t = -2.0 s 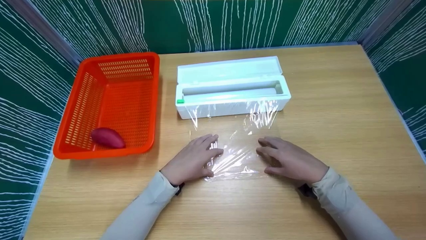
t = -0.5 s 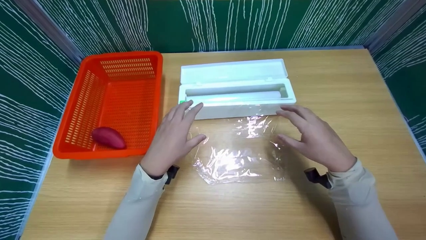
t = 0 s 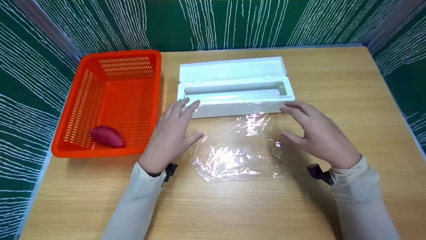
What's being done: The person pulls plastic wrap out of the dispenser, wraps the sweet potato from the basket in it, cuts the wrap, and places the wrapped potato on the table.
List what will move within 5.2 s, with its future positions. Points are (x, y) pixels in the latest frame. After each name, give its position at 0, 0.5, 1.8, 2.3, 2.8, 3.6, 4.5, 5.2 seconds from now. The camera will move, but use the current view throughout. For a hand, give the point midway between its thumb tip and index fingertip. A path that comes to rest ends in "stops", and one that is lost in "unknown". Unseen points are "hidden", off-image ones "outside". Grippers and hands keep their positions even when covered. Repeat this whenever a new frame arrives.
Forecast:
purple-red sweet potato: (107, 137) (107, 137) (107, 137) (107, 137) (107, 137) (116, 137) (129, 116) (137, 94)
left hand: (210, 117) (209, 118) (160, 112) (142, 116) (127, 129) (123, 140) (138, 123) (145, 104)
right hand: (288, 121) (287, 121) (281, 126) (280, 129) (280, 130) (278, 132) (280, 130) (281, 129)

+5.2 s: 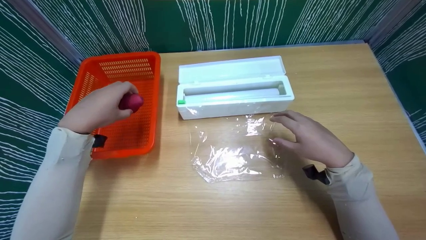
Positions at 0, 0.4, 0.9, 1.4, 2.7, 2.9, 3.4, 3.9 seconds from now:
purple-red sweet potato: (130, 102) (141, 96) (166, 95) (187, 107) (207, 117) (210, 119) (222, 126) (239, 141)
left hand: (145, 106) (155, 99) (177, 98) (193, 111) (216, 121) (219, 122) (230, 127) (246, 140)
right hand: (280, 129) (280, 129) (280, 127) (285, 124) (285, 118) stops

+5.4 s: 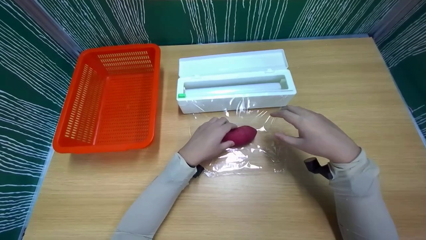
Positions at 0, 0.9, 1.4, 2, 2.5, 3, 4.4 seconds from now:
left hand: (245, 134) (233, 121) (220, 115) (215, 116) (214, 117) (213, 119) (218, 123)

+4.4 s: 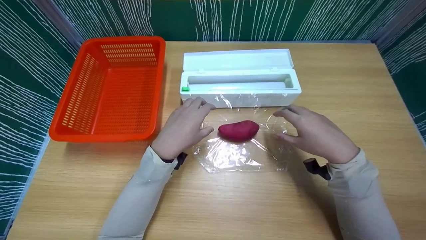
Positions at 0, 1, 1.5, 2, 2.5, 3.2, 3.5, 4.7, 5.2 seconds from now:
clear plastic wrap sheet: (242, 140) (242, 140) (242, 140) (241, 140) (242, 140) (243, 135) (242, 132) stops
left hand: (222, 117) (223, 136) (218, 149) (213, 157) (215, 154) (217, 151) (224, 145) (226, 140) (227, 146)
right hand: (284, 126) (280, 136) (283, 146) (284, 148) (285, 147) (282, 156) (276, 160) (277, 153) (280, 151)

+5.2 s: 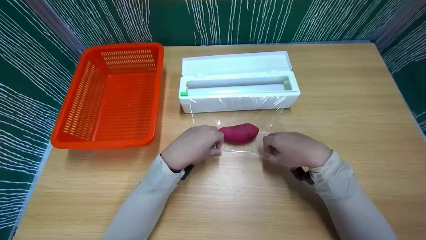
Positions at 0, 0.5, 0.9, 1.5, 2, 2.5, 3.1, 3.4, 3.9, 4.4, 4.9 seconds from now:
purple-red sweet potato: (238, 133) (238, 133) (238, 133) (238, 133) (238, 133) (238, 133) (238, 133) (237, 129) (237, 128) (237, 122) (237, 123)
clear plastic wrap sheet: (240, 133) (241, 131) (242, 130) (240, 128) (240, 129) (240, 127) (239, 127) (239, 127) (239, 124) (240, 121) (240, 119)
left hand: (227, 150) (226, 141) (229, 141) (225, 138) (220, 137) (215, 139) (207, 142) (207, 139) (208, 134) (208, 132) (208, 125)
right hand: (280, 154) (273, 155) (265, 161) (278, 151) (284, 146) (290, 144) (289, 147) (286, 147) (289, 138) (289, 135) (291, 130)

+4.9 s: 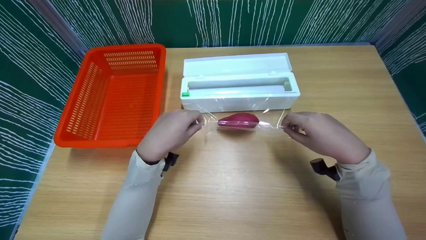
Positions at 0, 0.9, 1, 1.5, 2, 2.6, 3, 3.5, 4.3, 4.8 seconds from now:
left hand: (209, 125) (211, 119) (211, 118) (210, 112) (209, 109) (211, 108) (211, 106) (210, 109) (210, 113) (212, 110)
right hand: (291, 130) (296, 117) (298, 116) (298, 107) (297, 104) (294, 105) (292, 105) stops

